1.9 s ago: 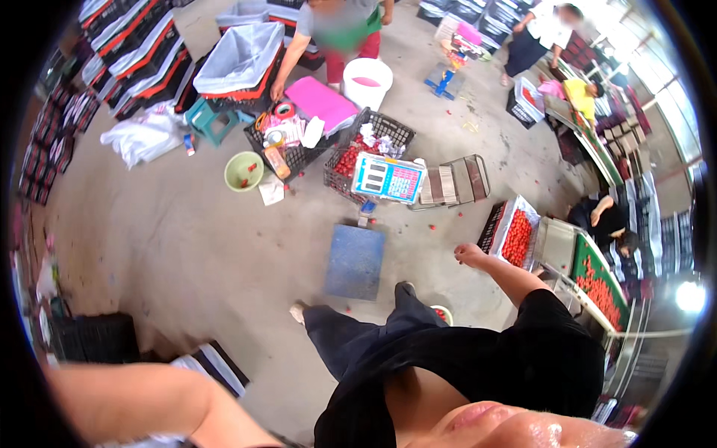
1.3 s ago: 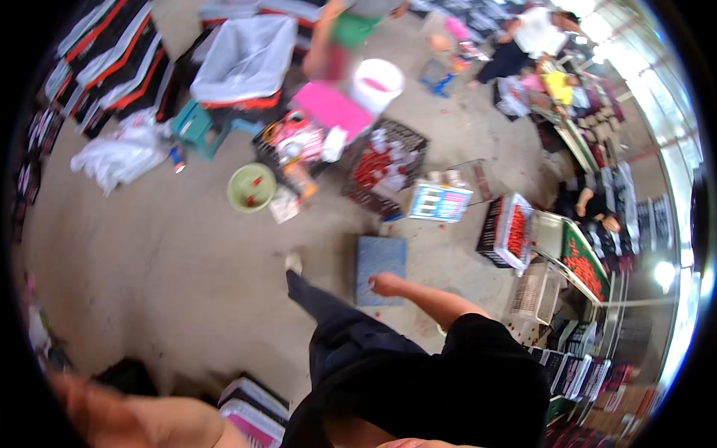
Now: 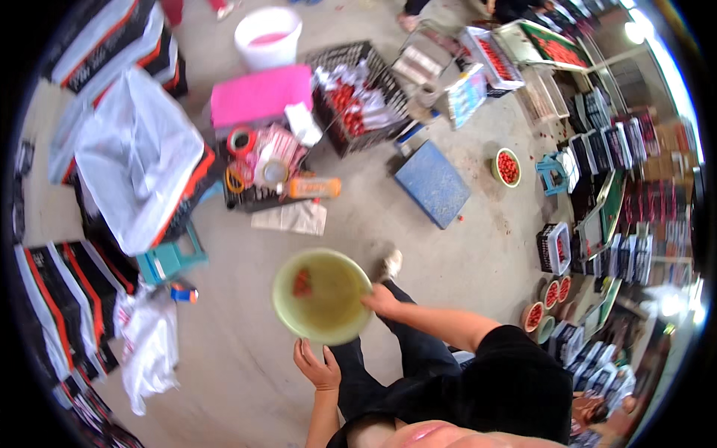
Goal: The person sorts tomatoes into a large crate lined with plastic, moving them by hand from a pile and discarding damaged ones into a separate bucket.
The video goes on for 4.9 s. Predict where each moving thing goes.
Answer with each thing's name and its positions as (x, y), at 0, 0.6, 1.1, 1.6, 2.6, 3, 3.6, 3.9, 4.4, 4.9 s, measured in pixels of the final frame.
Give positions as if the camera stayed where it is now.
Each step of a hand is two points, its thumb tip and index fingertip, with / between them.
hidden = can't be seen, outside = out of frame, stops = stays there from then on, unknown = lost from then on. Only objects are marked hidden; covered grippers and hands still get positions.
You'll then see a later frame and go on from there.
light green plastic basin: (323, 296) (425, 279) (503, 206) (525, 180) (550, 176) (554, 146) (533, 87) (519, 71) (517, 69) (480, 23)
handful of red tomatoes: (301, 282) (432, 258) (517, 236) (550, 162) hidden hidden hidden hidden hidden hidden
left hand: (332, 344)/(312, 335) (458, 292)/(453, 277) (527, 241)/(525, 235) (568, 153)/(566, 152) (513, 68)/(506, 70) (483, 73)/(473, 74) (525, 89)/(520, 93) (522, 93)/(515, 93) (533, 110)/(526, 109) (535, 111)/(528, 112)
right hand: (361, 298)/(365, 297) (480, 310)/(472, 313) (549, 249)/(544, 242) (566, 204)/(559, 205) (566, 173)/(561, 177) (572, 142)/(568, 146) (567, 82)/(565, 83) (558, 70)/(556, 71) (553, 67)/(550, 67) (558, 47)/(553, 48)

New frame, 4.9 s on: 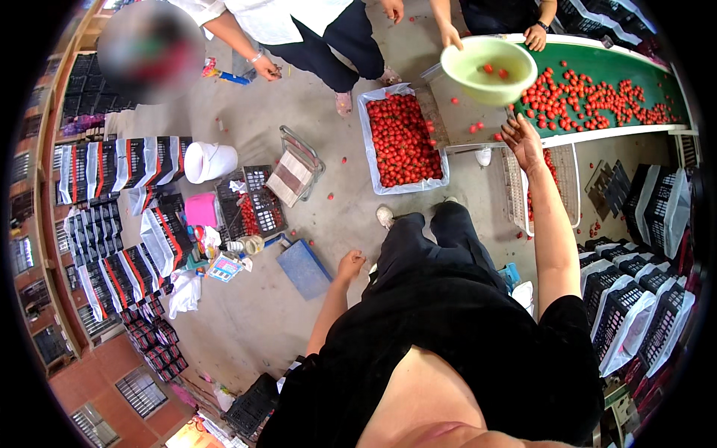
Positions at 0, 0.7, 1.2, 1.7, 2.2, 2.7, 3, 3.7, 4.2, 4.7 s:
left hand: (369, 255)/(366, 251) (311, 209)/(311, 202) (317, 201)/(320, 195) (330, 220)/(335, 212) (310, 215)/(312, 207) (296, 238)/(317, 234) (251, 292)/(274, 291) (229, 297)/(239, 288) (149, 386)/(165, 392) (158, 362)/(181, 374)
right hand: (523, 120)/(518, 119) (455, 284)/(457, 281) (350, 313)/(353, 312) (351, 312)/(367, 311) (394, 297)/(402, 293) (324, 346)/(319, 326) (330, 339)/(315, 318) (350, 356)/(358, 346) (304, 424)/(304, 418) outside

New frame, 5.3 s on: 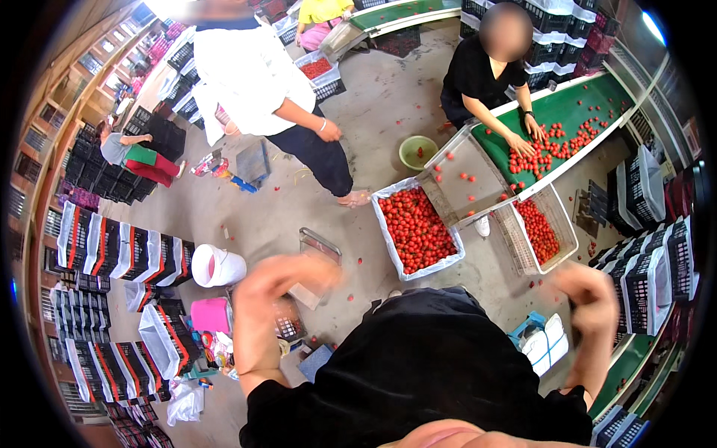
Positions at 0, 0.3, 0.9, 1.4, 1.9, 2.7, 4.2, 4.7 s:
left hand: (295, 332)/(323, 311) (387, 329)/(396, 318) (431, 326)/(428, 331) (373, 359)/(365, 362) (357, 293)/(354, 293) (381, 322)/(381, 326) (386, 309)/(381, 312) (389, 306)/(386, 309)
right hand: (567, 342)/(549, 307) (501, 326)/(496, 317) (535, 279)/(535, 279) (539, 287)/(541, 284) (507, 294)/(507, 295) (522, 267)/(523, 267) (509, 269)/(511, 268) (506, 263)/(507, 264)

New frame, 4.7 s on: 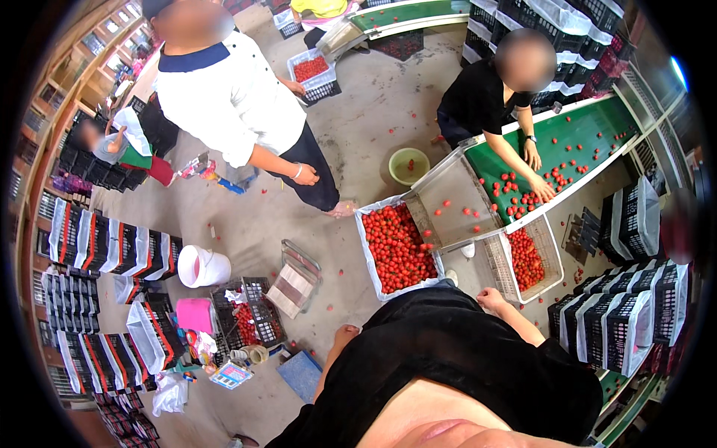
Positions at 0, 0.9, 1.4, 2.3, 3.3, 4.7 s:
left hand: (360, 328)/(357, 329) (341, 335)/(340, 335) (345, 344)/(343, 343) (379, 331)/(380, 323) (416, 275)/(417, 265) (402, 277)/(403, 270)
right hand: (477, 299)/(479, 299) (466, 335)/(466, 334) (457, 338)/(457, 340) (447, 299)/(454, 294) (437, 264)/(443, 264) (438, 264)/(443, 263)

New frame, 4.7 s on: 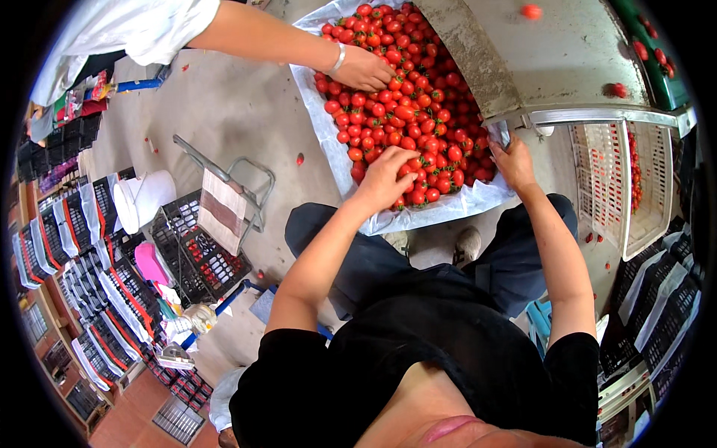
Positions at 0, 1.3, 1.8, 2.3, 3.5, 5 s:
left hand: (412, 171)/(414, 153) (398, 124)/(390, 107) (328, 97)/(313, 98) (328, 100)/(313, 101) (327, 93)/(315, 93) (326, 96)/(313, 95)
right hand: (491, 142)/(500, 141) (496, 142)/(507, 138) (424, 135)/(421, 109) (430, 149)/(417, 131) (350, 139)/(349, 134) (407, 148)/(406, 142)

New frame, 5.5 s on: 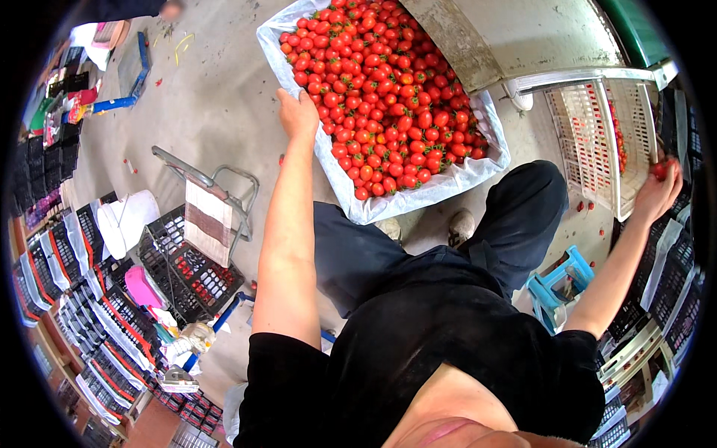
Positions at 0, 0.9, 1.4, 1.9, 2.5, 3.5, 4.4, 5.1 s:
left hand: (304, 92)/(290, 93) (300, 96)/(286, 96) (302, 97)/(286, 95) (303, 96)/(280, 91) (441, 141)/(441, 110) (410, 107)/(419, 85) (425, 101)/(425, 73) (389, 171)/(389, 146)
right hand: (664, 160)/(669, 157) (381, 152)/(359, 132) (338, 97)/(336, 88) (488, 128)/(497, 121) (478, 122)/(490, 118) (481, 127)/(490, 120) (476, 126)/(484, 119) (478, 122)/(487, 117)

